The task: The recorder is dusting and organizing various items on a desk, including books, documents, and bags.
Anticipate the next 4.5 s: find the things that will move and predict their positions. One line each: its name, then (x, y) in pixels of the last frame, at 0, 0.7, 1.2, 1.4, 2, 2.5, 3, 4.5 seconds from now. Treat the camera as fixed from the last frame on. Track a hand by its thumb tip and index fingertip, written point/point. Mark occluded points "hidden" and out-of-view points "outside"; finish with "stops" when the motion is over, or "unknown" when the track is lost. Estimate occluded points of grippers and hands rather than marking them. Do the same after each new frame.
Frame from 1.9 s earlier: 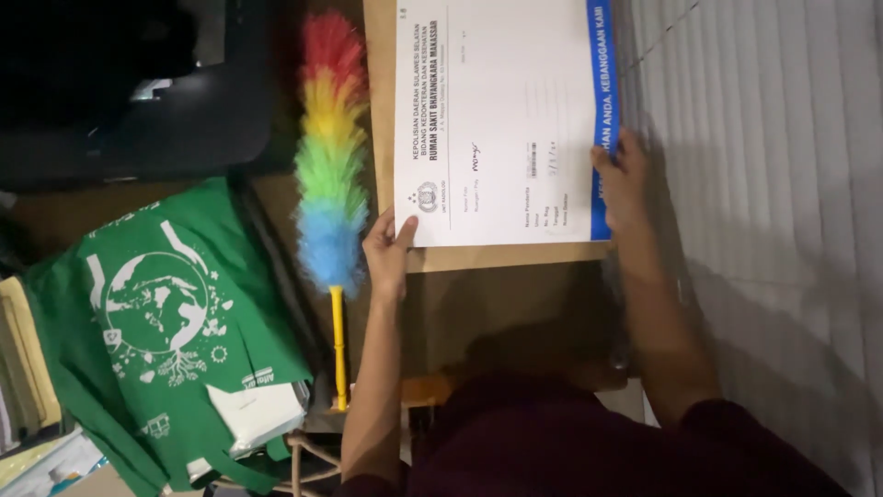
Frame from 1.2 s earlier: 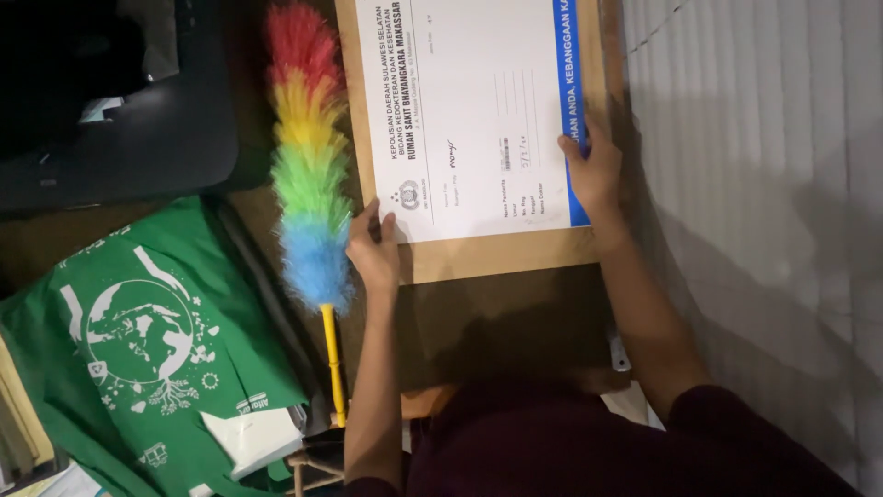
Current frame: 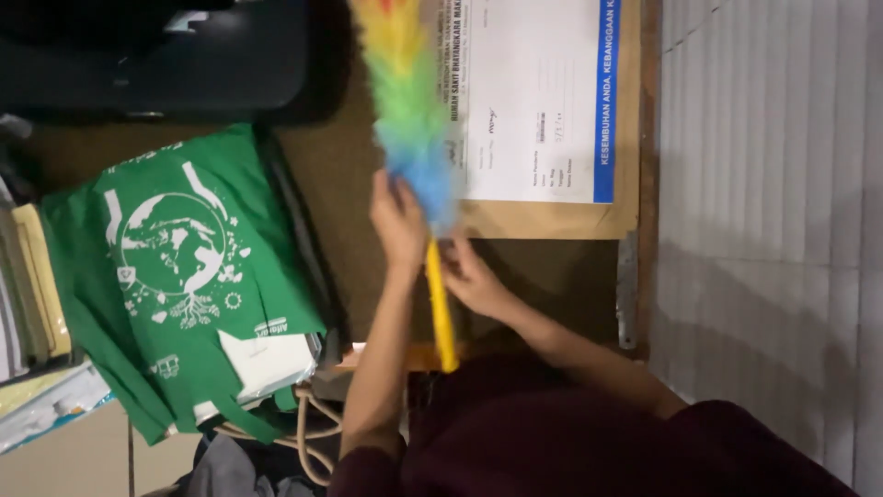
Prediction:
rainbow feather duster: (414, 131) (487, 126) (551, 103) (433, 154) (364, 173) (373, 113) stops
gray bag with rope handles and brown patch: (304, 228) (304, 228) (304, 228) (304, 228) (304, 228) (304, 228) (278, 250) (283, 260)
green tote bag with globe print: (182, 269) (182, 269) (182, 269) (182, 269) (182, 269) (182, 269) (182, 288) (183, 277)
left hand: (400, 179)/(402, 169) (449, 184)/(424, 156) (449, 187)/(423, 158) (431, 192)/(419, 159) (308, 327)/(274, 305) (310, 333)/(276, 299) (287, 346)/(257, 305) (167, 419)/(141, 379)
right hand: (431, 274)/(432, 236) (514, 231)/(515, 204) (543, 213)/(549, 187) (477, 254)/(474, 242) (349, 300)/(341, 277) (324, 285)/(320, 271) (302, 300)/(292, 295) (338, 258)/(344, 244)

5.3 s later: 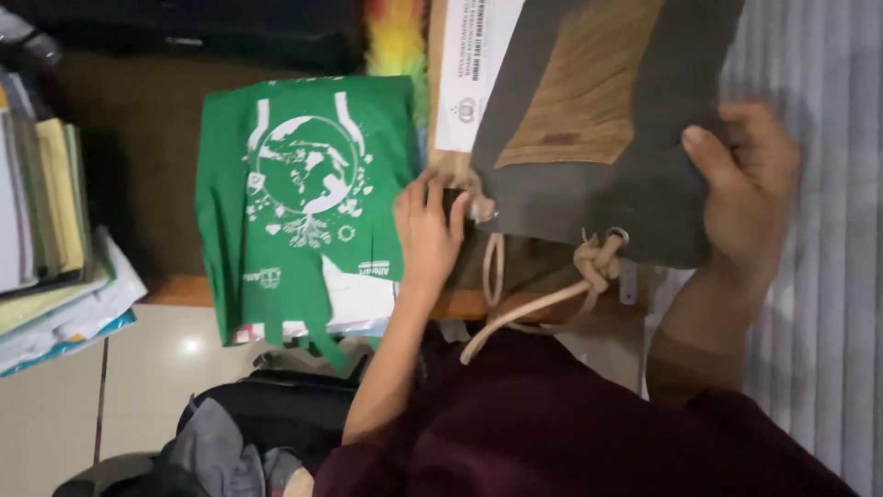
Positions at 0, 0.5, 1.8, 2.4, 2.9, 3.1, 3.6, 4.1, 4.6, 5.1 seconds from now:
gray bag with rope handles and brown patch: (600, 90) (648, 64) (557, 44) (560, 52) (579, 65) stops
green tote bag with globe print: (306, 196) (306, 196) (306, 196) (306, 196) (306, 196) (306, 196) (329, 229) (326, 229) stops
left hand: (463, 195)/(445, 177) (524, 125)/(516, 119) (487, 76)/(462, 34) (566, 87)/(545, 41) (528, 123)/(517, 97) (425, 182)/(415, 162) (272, 316)/(220, 316) (226, 312)/(232, 324) (282, 319)/(249, 311) (247, 333)/(235, 322)
right hand: (691, 133)/(693, 121) (813, 139)/(841, 123) (661, 86)/(721, 46) (596, 97)/(622, 50) (567, 120)/(581, 80) (513, 161)/(509, 141) (405, 264)/(421, 242) (430, 246)/(438, 241) (394, 290)/(408, 258) (427, 259)/(429, 258)

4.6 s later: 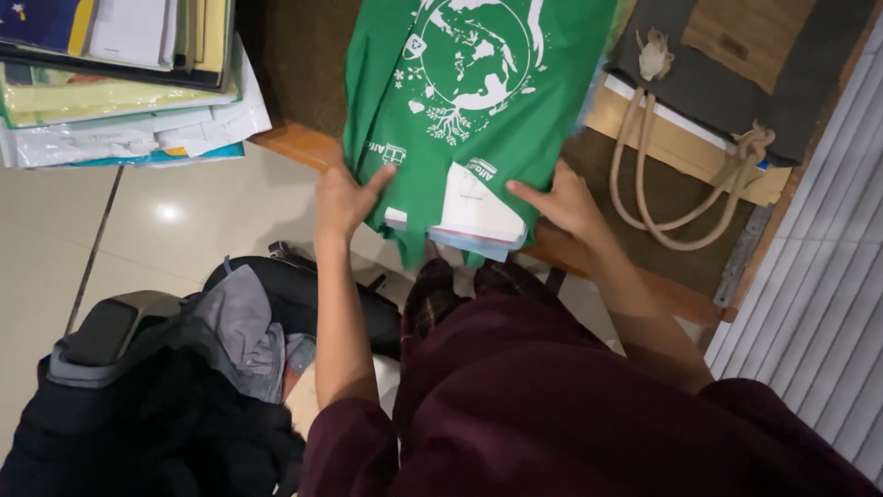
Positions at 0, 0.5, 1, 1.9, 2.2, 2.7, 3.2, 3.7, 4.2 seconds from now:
green tote bag with globe print: (466, 86) (461, 88) (462, 86) (511, 100) (551, 117) (738, 65) outside outside (817, 12)
left hand: (392, 168)/(357, 149) (347, 171)/(338, 156) (383, 143)/(360, 150) (470, 207)/(455, 170) (510, 229)/(499, 196) (670, 188)/(667, 167) (782, 57)/(782, 42) (776, 8)/outside outside
right hand: (514, 181)/(529, 158) (543, 169)/(539, 170) (523, 167)/(518, 169) (593, 182)/(612, 140) (647, 208)/(663, 156) (850, 199)/(873, 147) outside outside outside

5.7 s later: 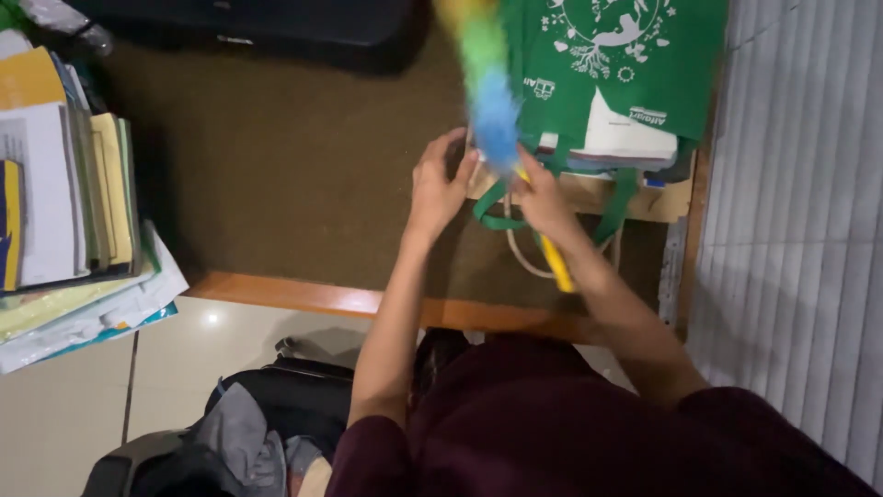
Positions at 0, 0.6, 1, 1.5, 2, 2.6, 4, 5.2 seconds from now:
rainbow feather duster: (486, 69) (659, 105) (439, 241) (248, 295) (60, 235) outside stops
light green report with black spine: hidden hidden hidden hidden hidden hidden (30, 374) outside
paper stack topped by blue Shine Like a Star book: (11, 221) (11, 221) (11, 221) (11, 221) (11, 221) (11, 221) (42, 252) (6, 211)
left hand: (476, 154)/(464, 130) (471, 151)/(471, 136) (405, 192)/(403, 179) (227, 270)/(224, 257) (148, 307)/(123, 296) (4, 382)/outside outside (19, 310)/outside
right hand: (515, 176)/(515, 138) (653, 261)/(659, 216) (551, 311)/(541, 281) (415, 303)/(393, 279) (300, 198)/(268, 182) (156, 221)/(136, 198) (42, 252)/(33, 186) (44, 333)/outside

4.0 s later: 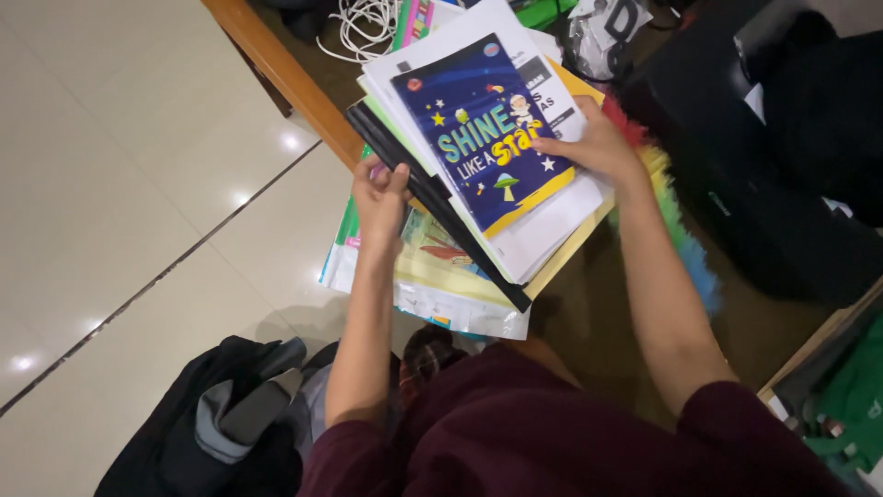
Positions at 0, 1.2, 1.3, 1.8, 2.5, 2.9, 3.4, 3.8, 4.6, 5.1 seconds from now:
light green report with black spine: (441, 214) (433, 148) (439, 148) (474, 163) (543, 167) (732, 235) outside outside outside outside
paper stack topped by blue Shine Like a Star book: (486, 135) (527, 100) (530, 101) (562, 93) (654, 114) stops
left hand: (403, 166)/(389, 154) (450, 159)/(431, 149) (453, 160)/(432, 148) (469, 188)/(440, 163) (546, 187)/(526, 120) (749, 242)/(755, 212) outside outside outside outside
right hand: (533, 149)/(555, 103) (480, 198)/(479, 144) (488, 197)/(476, 148) (520, 187)/(515, 135) (615, 197)/(594, 179) (859, 332)/(839, 313) outside outside outside outside

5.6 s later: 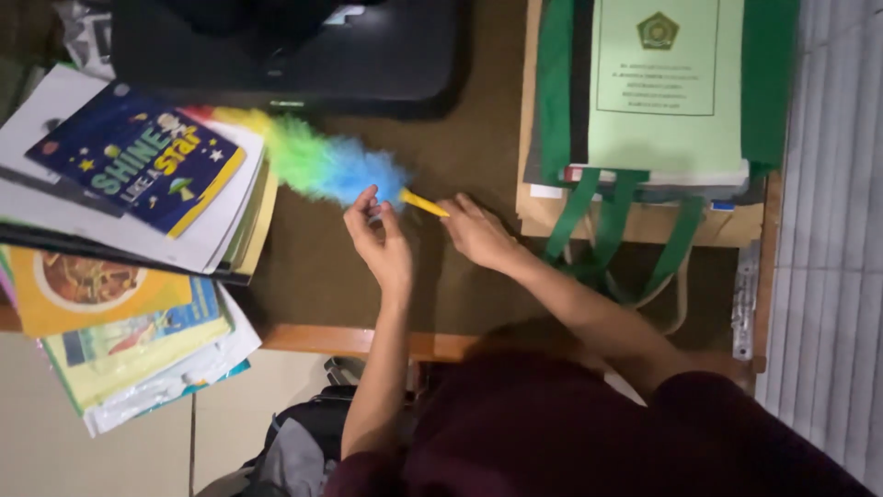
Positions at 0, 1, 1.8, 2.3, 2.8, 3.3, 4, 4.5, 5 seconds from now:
rainbow feather duster: (317, 163) (712, 73) (652, 59) (436, 133) (371, 186) (382, 230) stops
paper stack topped by blue Shine Like a Star book: (138, 159) (138, 159) (138, 159) (138, 159) (138, 159) (138, 159) (216, 229) (189, 230) (170, 232)
tan report with black spine: (124, 255) (124, 255) (124, 255) (124, 255) (124, 255) (124, 255) (189, 304) (144, 320) (85, 364)
left hand: (385, 206)/(374, 190) (574, 124)/(563, 100) (574, 129)/(554, 101) (397, 191)/(399, 182) (290, 302)/(290, 292) (216, 309)/(202, 307) (200, 282)/(193, 273) (159, 294)/(152, 286) (119, 339)/(121, 327)
right hand: (445, 221)/(442, 206) (701, 233)/(692, 234) (689, 218)/(688, 220) (584, 230)/(584, 205) (462, 249)/(452, 227) (286, 300)/(269, 290) (220, 307)/(197, 262) (200, 308)/(168, 262) (182, 313)/(165, 266)

